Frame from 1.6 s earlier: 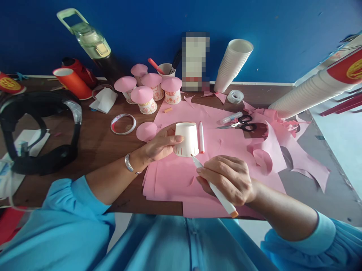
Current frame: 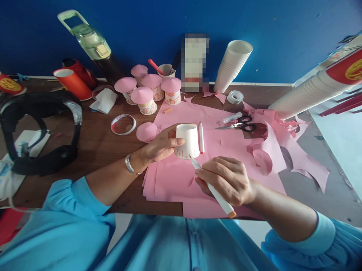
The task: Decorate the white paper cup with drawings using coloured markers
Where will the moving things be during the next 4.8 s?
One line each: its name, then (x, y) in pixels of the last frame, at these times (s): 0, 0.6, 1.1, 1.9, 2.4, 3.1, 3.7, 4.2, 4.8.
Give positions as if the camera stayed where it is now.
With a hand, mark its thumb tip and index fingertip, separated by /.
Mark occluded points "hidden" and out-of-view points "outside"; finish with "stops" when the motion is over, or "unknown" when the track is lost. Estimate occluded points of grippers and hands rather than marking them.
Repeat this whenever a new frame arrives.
white paper cup with drawings: (187, 141) (188, 142) (187, 140) (188, 137) (190, 131) (189, 132) (189, 133) (190, 133) (190, 136)
white marker with orange end: (213, 188) (212, 186) (218, 191) (212, 153) (219, 160) (219, 178) (219, 177) (221, 178) (225, 176)
left hand: (185, 140)/(197, 127) (185, 141)/(195, 127) (184, 138)/(195, 125) (183, 131)/(195, 119) (192, 150)/(199, 129) (195, 152)/(204, 124) (194, 152)/(204, 127) (193, 153)/(203, 131) (199, 159)/(201, 134)
right hand: (199, 175)/(198, 176) (199, 172)/(198, 172) (203, 182)/(200, 177) (203, 151)/(202, 149) (206, 164)/(200, 152) (206, 167)/(202, 166) (206, 167)/(201, 165) (205, 166)/(203, 167) (208, 160)/(205, 160)

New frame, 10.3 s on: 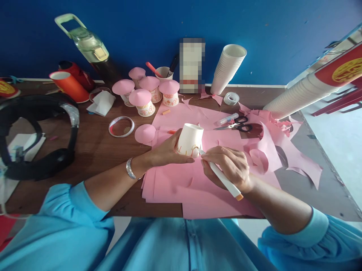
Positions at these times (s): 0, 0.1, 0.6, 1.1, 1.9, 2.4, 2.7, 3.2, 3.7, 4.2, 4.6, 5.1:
right hand: (205, 156)/(203, 160) (205, 156)/(203, 160) (203, 159)/(201, 162) (202, 163)/(200, 167) stops

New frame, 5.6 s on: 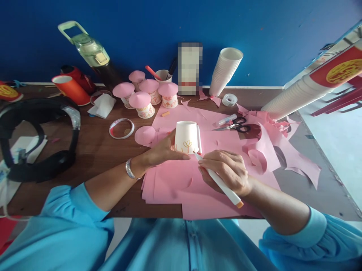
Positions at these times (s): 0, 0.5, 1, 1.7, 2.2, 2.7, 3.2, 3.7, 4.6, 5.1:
left hand: (194, 159)/(195, 140) (195, 161)/(195, 139) (193, 157)/(196, 129) (195, 162)/(197, 135) (196, 162)/(195, 135) stops

